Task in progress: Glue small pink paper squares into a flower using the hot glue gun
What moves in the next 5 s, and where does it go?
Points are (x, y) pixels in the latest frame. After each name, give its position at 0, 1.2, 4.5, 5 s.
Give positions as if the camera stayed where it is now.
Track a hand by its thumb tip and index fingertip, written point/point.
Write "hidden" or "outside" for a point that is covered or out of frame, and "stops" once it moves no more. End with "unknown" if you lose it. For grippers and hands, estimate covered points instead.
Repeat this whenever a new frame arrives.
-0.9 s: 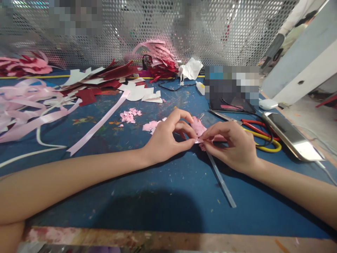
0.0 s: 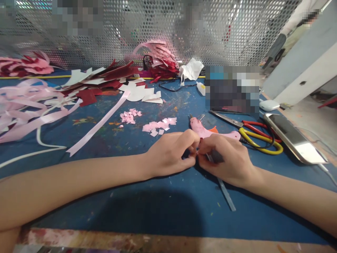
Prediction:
left hand: (190, 153)/(194, 150) (198, 155)/(214, 147) (151, 128)/(150, 128) (150, 126)/(149, 127)
right hand: (205, 152)/(200, 153) (207, 144)/(215, 147) unknown

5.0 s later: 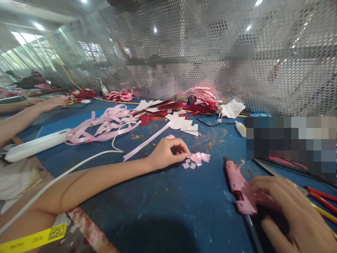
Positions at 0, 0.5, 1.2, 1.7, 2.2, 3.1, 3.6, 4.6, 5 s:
pink hot glue gun: (242, 188) (244, 186) (247, 203) (246, 203) (261, 231) (248, 225) (247, 182) (243, 183) (243, 183)
small pink square: (189, 155) (191, 157) (191, 155) (191, 155) (203, 170) (206, 172) (219, 183) (241, 198) (244, 197)
left hand: (189, 155)/(188, 155) (193, 159)/(190, 149) (193, 154)/(187, 143) (193, 157)/(187, 144) (205, 171)/(194, 152) (205, 172)/(196, 155) (218, 182)/(208, 162) (245, 200)/(229, 172) (245, 200)/(235, 176)

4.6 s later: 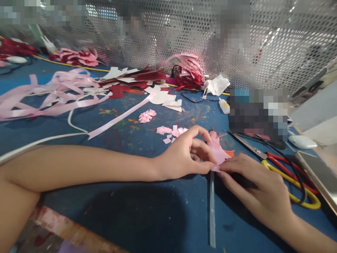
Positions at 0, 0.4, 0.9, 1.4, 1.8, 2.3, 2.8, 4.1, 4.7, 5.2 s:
small pink square: (215, 168) (219, 167) (219, 170) (215, 175) (213, 179) (214, 180) hidden hidden hidden hidden
left hand: (219, 169)/(207, 145) (219, 169)/(212, 148) (222, 173)/(213, 151) (211, 177)/(213, 161) (210, 179)/(211, 176) (212, 180)/(210, 173) (224, 182)/(234, 171) (148, 104)/(152, 108) (159, 127)/(165, 119) (157, 121)/(164, 121)
right hand: (222, 173)/(217, 173) (223, 172)/(221, 173) (224, 174)/(220, 175) (219, 178)/(219, 182) (217, 180)/(216, 187) (217, 182)/(219, 189) (222, 173)/(228, 181) (219, 178)/(230, 190) stops

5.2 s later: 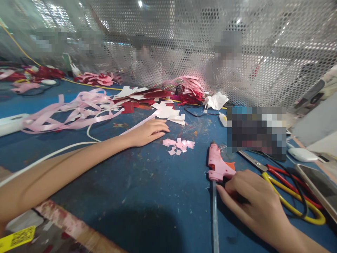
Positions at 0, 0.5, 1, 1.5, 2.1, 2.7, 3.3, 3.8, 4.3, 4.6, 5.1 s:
pink hot glue gun: (217, 164) (217, 164) (217, 164) (217, 164) (218, 167) (227, 177) (225, 204) (223, 206) (223, 205) (224, 177) (217, 169)
small pink square: hidden hidden hidden hidden (176, 152) (176, 149) (184, 160) (184, 162) (185, 163) (186, 162) (209, 178)
left hand: (164, 134)/(170, 133) (162, 128)/(166, 130) (172, 146)/(173, 146) (177, 151)/(181, 154) (178, 146)/(177, 145) (179, 145)/(178, 145) (188, 160)/(185, 161) (187, 162)/(186, 163) (187, 162)/(185, 163) (189, 162)/(185, 163) (211, 178)/(209, 178)
right hand: (221, 187)/(232, 199) (222, 187)/(232, 199) (223, 186)/(232, 199) (224, 184)/(235, 197) (229, 178)/(224, 167) (228, 187)/(228, 174) (230, 194)/(220, 191) (228, 195)/(219, 195) (227, 194)/(221, 197) (226, 182)/(228, 180) (224, 184)/(218, 176)

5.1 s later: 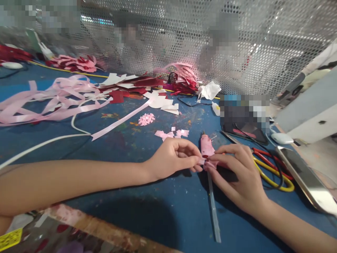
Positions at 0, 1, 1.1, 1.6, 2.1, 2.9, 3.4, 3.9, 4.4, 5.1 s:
small pink square: (202, 162) (205, 164) (206, 162) (205, 139) (200, 143) (199, 142) (199, 142) (199, 146) (198, 156) (198, 151)
left hand: (204, 161)/(202, 162) (206, 163)/(207, 163) (207, 162)/(206, 161) (199, 142)/(200, 131) (197, 145)/(195, 130) (198, 143)/(194, 129) (197, 143)/(194, 130) (195, 147)/(188, 138) (190, 158)/(185, 154) (194, 157)/(207, 147)
right hand: (215, 166)/(210, 159) (210, 163)/(209, 163) (211, 163)/(210, 163) (210, 143)/(208, 145) (204, 146)/(201, 146) (203, 146)/(200, 144) (204, 145)/(201, 146) (203, 147)/(200, 150) (205, 157)/(199, 159) (203, 151)/(204, 155)

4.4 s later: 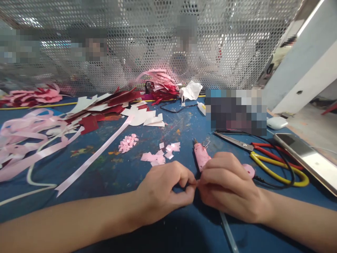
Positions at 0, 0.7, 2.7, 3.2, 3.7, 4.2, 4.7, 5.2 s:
pile of flat pink squares: (160, 155) (160, 155) (153, 165) (157, 166) (157, 166) (154, 172) (150, 168) (150, 168)
left hand: (189, 184)/(181, 188) (192, 186)/(205, 171) (200, 212)/(210, 220) unknown
right hand: (206, 181)/(200, 190) (202, 174)/(204, 182) (150, 168)/(141, 165) (126, 140)/(108, 137) (141, 154)/(129, 156) (150, 163)/(149, 169) (141, 149)/(144, 153) (143, 149)/(145, 156)

